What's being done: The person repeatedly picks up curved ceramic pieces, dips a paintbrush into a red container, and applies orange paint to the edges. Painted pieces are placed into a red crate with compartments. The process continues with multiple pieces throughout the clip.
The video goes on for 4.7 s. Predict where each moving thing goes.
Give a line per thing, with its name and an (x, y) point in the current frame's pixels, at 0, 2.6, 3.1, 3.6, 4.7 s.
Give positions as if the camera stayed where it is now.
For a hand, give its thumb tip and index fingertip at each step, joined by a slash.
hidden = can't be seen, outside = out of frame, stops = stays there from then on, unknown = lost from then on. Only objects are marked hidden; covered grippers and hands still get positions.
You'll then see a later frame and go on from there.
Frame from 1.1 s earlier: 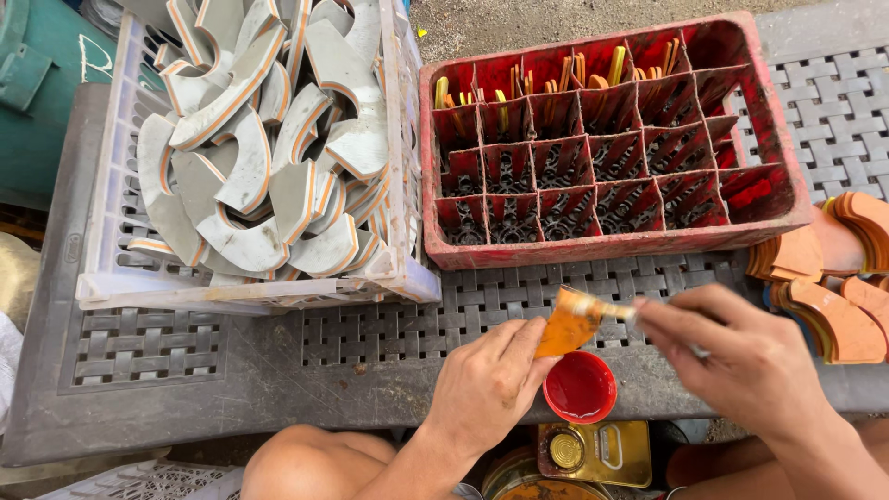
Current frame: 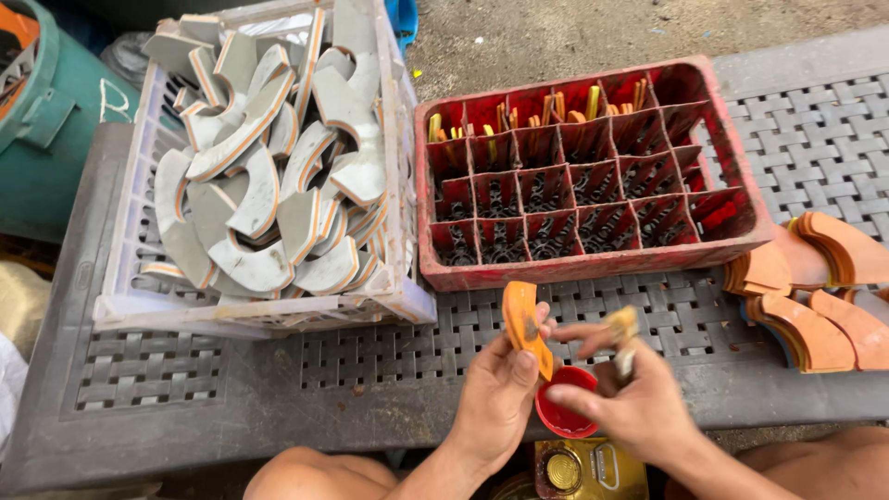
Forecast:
toothbrush with white and blue handle: (624, 354) (662, 51) (661, 77) (676, 87) (748, 285)
curved orange piece: (811, 332) (811, 332) (811, 332) (811, 332) (778, 320)
right hand: (564, 385)/(585, 352) (656, 91)/(654, 77) (667, 105)/(659, 96) (680, 109)/(683, 76) (768, 311)/(786, 293)

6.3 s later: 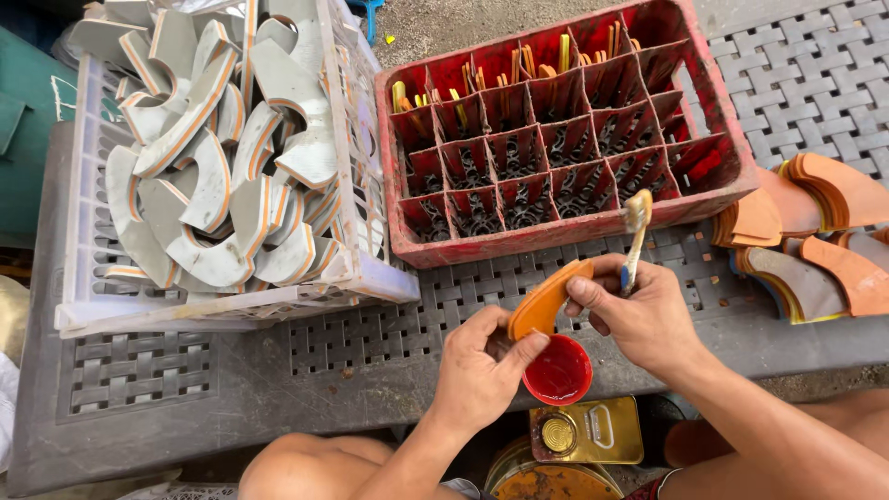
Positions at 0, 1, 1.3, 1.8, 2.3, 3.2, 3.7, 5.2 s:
toothbrush with white and blue handle: (635, 247) (589, 235) (655, 190) (601, 343) (606, 359) (749, 279) (561, 318) (586, 232)
curved orange piece: (546, 299) (543, 293) (510, 289) (484, 313) (486, 304) (487, 295) (516, 300) (509, 309)
left hand: (544, 337)/(525, 335) (542, 339)/(522, 315) (513, 332)/(489, 315) (479, 341)/(472, 330) (479, 327)/(478, 313) (473, 321)/(481, 298) (486, 328)/(507, 302) (486, 345)/(497, 311)
right hand: (574, 281)/(567, 270) (548, 275)/(539, 227) (610, 232)/(610, 175) (642, 366)/(630, 341) (656, 394)/(633, 356) (797, 282)/(739, 291) (580, 333)/(563, 306) (609, 257)/(600, 228)

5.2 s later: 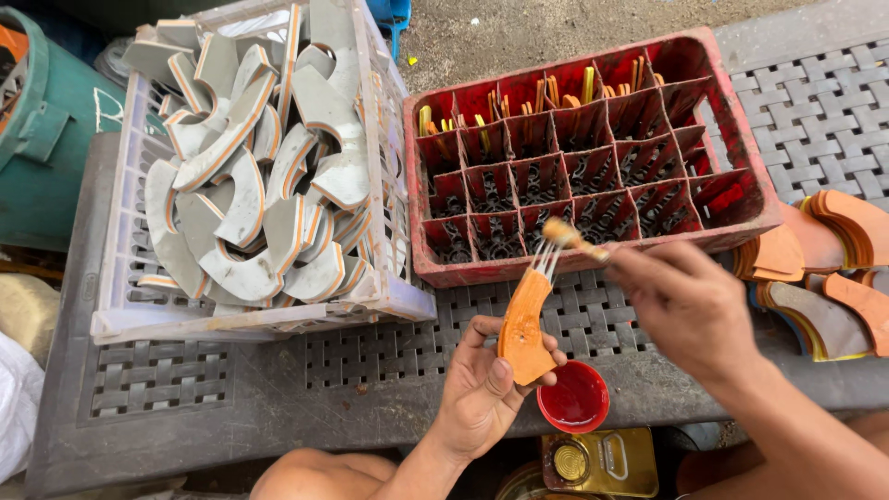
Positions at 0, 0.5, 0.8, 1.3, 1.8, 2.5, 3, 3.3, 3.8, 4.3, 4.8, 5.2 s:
toothbrush with white and blue handle: (600, 254) (604, 296) (576, 331) (600, 291) (632, 237) (577, 316) (658, 218) (573, 374) (596, 332) (594, 294) (607, 282) (590, 341)
curved orange piece: (524, 328) (526, 319) (520, 314) (526, 324) (523, 324) (513, 317) (526, 333) (538, 368) (503, 330) (531, 359) (520, 349) (520, 353)
left hand: (501, 363)/(512, 329) (527, 359)/(500, 312) (525, 354)/(489, 311) (525, 362)/(495, 319) (522, 364)/(492, 320) (526, 359)/(486, 317) (523, 371)/(492, 316) (512, 403)/(526, 314) (501, 359)/(529, 334) (512, 387)/(557, 374) (509, 378)/(550, 361) (506, 390)/(555, 364)
right hand: (624, 279)/(614, 251) (633, 319)/(624, 294) (600, 342)/(579, 317) (623, 308)/(608, 281) (643, 269)/(639, 244) (596, 328)/(581, 298) (606, 310)/(613, 252) (597, 371)/(579, 349) (564, 375)/(578, 333) (603, 319)/(598, 294) (619, 312)/(623, 292) (611, 333)/(597, 309)

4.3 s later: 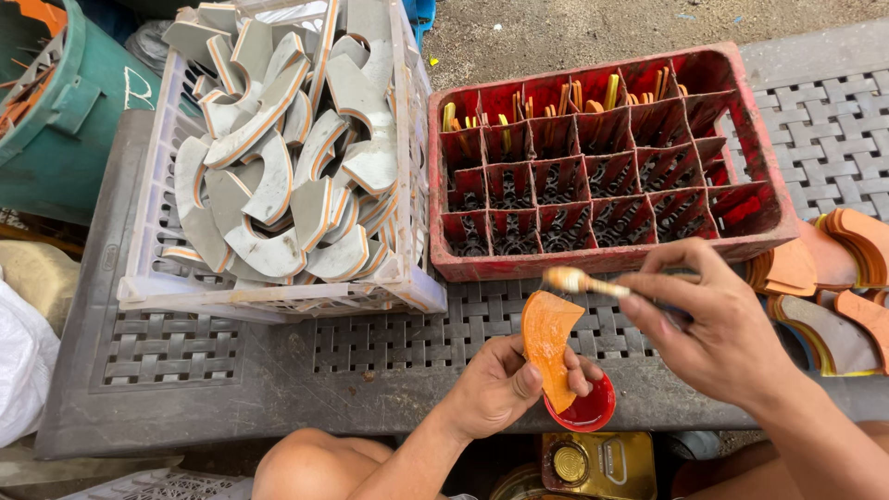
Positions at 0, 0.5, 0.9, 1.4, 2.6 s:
toothbrush with white and blue handle: (614, 290) (627, 280) (607, 336) (593, 303) (620, 297)
curved orange piece: (549, 347) (538, 338) (539, 341) (537, 305) (552, 319)
left hand: (529, 372)/(572, 365) (527, 363)/(566, 352) (524, 374)/(571, 355) (533, 341)/(513, 303) (538, 358)/(522, 316)
right hand: (621, 315)/(617, 291) (637, 310)/(641, 292) (629, 328)/(616, 305) (610, 323)/(613, 298) (633, 314)/(633, 288)

